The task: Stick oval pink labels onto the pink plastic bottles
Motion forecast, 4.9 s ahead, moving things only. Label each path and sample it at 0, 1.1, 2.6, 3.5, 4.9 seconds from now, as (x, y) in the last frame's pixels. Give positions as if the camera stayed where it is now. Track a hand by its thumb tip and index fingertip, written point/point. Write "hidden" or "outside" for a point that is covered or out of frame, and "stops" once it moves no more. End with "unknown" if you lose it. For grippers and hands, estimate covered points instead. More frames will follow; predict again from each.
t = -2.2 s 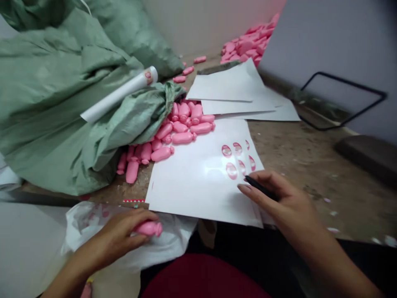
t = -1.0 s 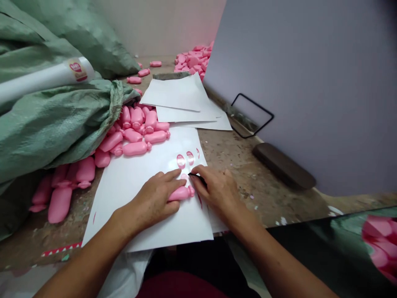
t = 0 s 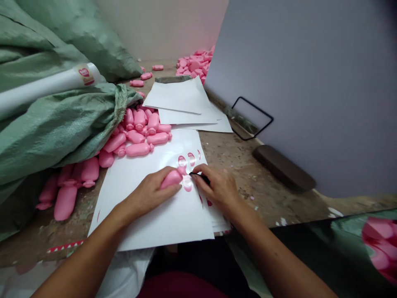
black pen-like tool: (201, 176) (219, 196) (193, 210) (196, 207) (180, 264)
pink plastic bottle: (173, 179) (171, 192) (168, 216) (164, 229) (117, 272)
oval pink label: (187, 183) (196, 204) (174, 220) (165, 227) (114, 264)
left hand: (179, 185)/(182, 178) (184, 191)/(180, 180) (179, 218)/(173, 194) (177, 226)/(174, 208) (134, 289)/(147, 267)
right hand: (194, 175)/(191, 175) (198, 199)/(200, 199) (179, 212)/(184, 202) (175, 211)/(190, 210) (158, 273)/(163, 261)

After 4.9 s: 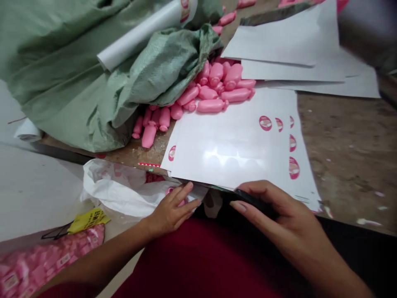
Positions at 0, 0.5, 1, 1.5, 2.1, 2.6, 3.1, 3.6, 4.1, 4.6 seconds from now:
black pen-like tool: (256, 203) (238, 182) (325, 149) (292, 113) (287, 116) (285, 115) (284, 113) (283, 112) (297, 114) (364, 113)
pink plastic bottle: (149, 136) (149, 136) (150, 132) (261, 128) (262, 133) (261, 133) (259, 133) (259, 132) (257, 130) (251, 111)
oval pink label: (265, 123) (265, 123) (265, 123) (265, 123) (265, 123) (265, 123) (265, 123) (262, 120) (267, 119) (304, 130)
left hand: (187, 211)/(199, 204) (152, 182)/(159, 179) (151, 133)/(151, 123) (243, 130)/(264, 124) (249, 133)/(265, 129) (247, 133)/(266, 128) (245, 134)/(268, 128) (246, 133)/(269, 126) (247, 133)/(270, 131) (267, 121)/(262, 113)
right hand: (230, 200)/(232, 197) (226, 182)/(224, 177) (303, 141)/(295, 147) (289, 112)/(281, 114) (282, 113)/(275, 116) (282, 112)/(275, 114) (280, 110)/(272, 113) (279, 112)/(269, 111) (277, 116)/(269, 117) (322, 115)/(314, 119)

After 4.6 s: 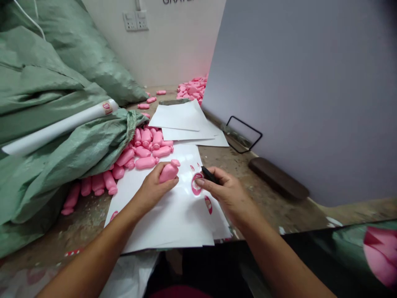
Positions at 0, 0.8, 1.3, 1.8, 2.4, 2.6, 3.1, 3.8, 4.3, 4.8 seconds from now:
black pen-like tool: (210, 175) (188, 222) (201, 216) (197, 220) (178, 223) (179, 222) (178, 222) (186, 222) (183, 215) (193, 214)
pink plastic bottle: (169, 172) (164, 232) (148, 225) (151, 223) (162, 230) (162, 230) (160, 230) (159, 229) (164, 233) (47, 295)
oval pink label: (197, 184) (171, 236) (171, 231) (178, 224) (164, 238) (164, 237) (163, 237) (162, 233) (166, 239) hidden
left hand: (178, 181)/(176, 171) (162, 215)/(170, 209) (170, 229)/(157, 210) (172, 224)/(161, 209) (149, 205)/(170, 206) (149, 205)/(169, 205) (149, 205)/(167, 206) (169, 225)/(166, 208) (184, 256)/(173, 210) (68, 280)/(79, 245)
right hand: (195, 179)/(197, 178) (173, 225)/(175, 209) (186, 218)/(184, 215) (180, 224)/(184, 230) (162, 230)/(169, 235) (163, 228)/(168, 232) (161, 229)/(166, 231) (170, 224)/(175, 219) (165, 223)/(175, 219) (179, 217)/(184, 216)

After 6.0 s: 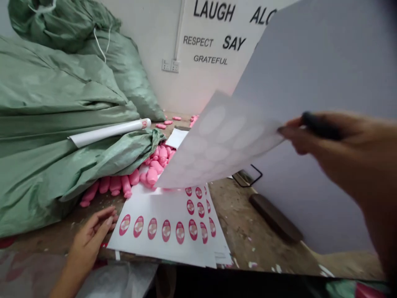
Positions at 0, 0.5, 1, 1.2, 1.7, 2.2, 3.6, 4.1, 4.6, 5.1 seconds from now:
black pen-like tool: (321, 127) (243, 123) (206, 160) (214, 164) (199, 231) (195, 227) (207, 226) (205, 230) (201, 236) (200, 235)
pink plastic bottle: (163, 176) (163, 176) (163, 176) (181, 192) (165, 210) (163, 215) (168, 222) (161, 220) (173, 232) (173, 232)
white label backing sheet: (220, 142) (204, 115) (194, 147) stops
right hand: (289, 127)/(290, 137) (234, 121)/(233, 127) (202, 159)/(203, 157) (210, 169)/(209, 168) (195, 228)/(189, 226) (192, 223)/(190, 226) (194, 222)/(193, 226) (190, 223)/(196, 233) (183, 231)/(186, 238) (183, 229)/(186, 237)

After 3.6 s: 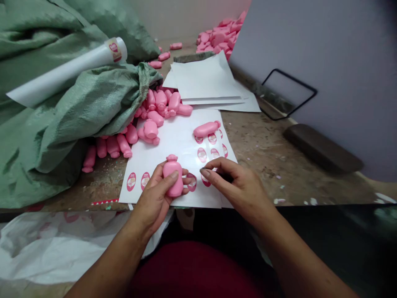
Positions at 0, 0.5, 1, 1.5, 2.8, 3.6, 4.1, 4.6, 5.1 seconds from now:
black pen-like tool: (220, 174) (218, 178) (213, 187) (211, 186) (208, 185) (219, 173) (190, 178) (192, 178) (189, 176)
pink plastic bottle: (173, 177) (166, 175) (179, 186) (179, 186) (181, 185) (122, 216) hidden hidden hidden
pink plastic bottle: (124, 146) (124, 146) (124, 146) (124, 146) (124, 146) (124, 146) (126, 148) (154, 166) (154, 166)
oval pink label: (191, 182) (193, 179) (183, 193) (183, 190) (184, 188) (122, 223) hidden hidden hidden
left hand: (178, 170)/(175, 163) (171, 169)/(169, 163) (165, 163)/(184, 167) (164, 165)/(184, 166) (191, 186)/(188, 166) (130, 227)/(137, 201) (126, 149)/(136, 146) (161, 162)/(158, 162) (159, 163)/(158, 160)
right hand: (203, 172)/(204, 175) (198, 174)/(207, 183) (189, 184)/(194, 191) (188, 182)/(194, 189) (191, 181)/(194, 184) (201, 172)/(206, 168) (187, 177)/(184, 178) (187, 175)/(185, 176) (184, 173)/(184, 175)

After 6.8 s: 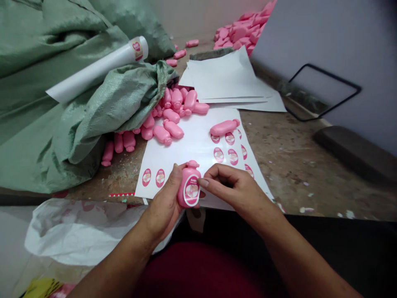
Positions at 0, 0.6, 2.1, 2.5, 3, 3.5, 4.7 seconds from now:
black pen-like tool: (223, 183) (219, 179) (200, 173) (199, 173) (201, 172) (207, 175) (246, 195)
pink plastic bottle: (174, 129) (174, 129) (174, 129) (174, 129) (174, 129) (174, 129) (209, 181)
oval pink label: (174, 178) (174, 178) (174, 178) (174, 178) (174, 178) (180, 173) (232, 221)
left hand: (177, 161)/(196, 167) (212, 202)/(198, 170) (190, 188)/(190, 157) (190, 188)/(188, 157) (189, 188)/(188, 155) (188, 191)/(186, 150) (223, 198)/(206, 181)
right hand: (197, 180)/(205, 189) (199, 180)/(207, 176) (194, 170)/(195, 171) (195, 169)/(197, 174) (194, 169)/(194, 172) (189, 171)/(200, 178) (213, 194)/(225, 199)

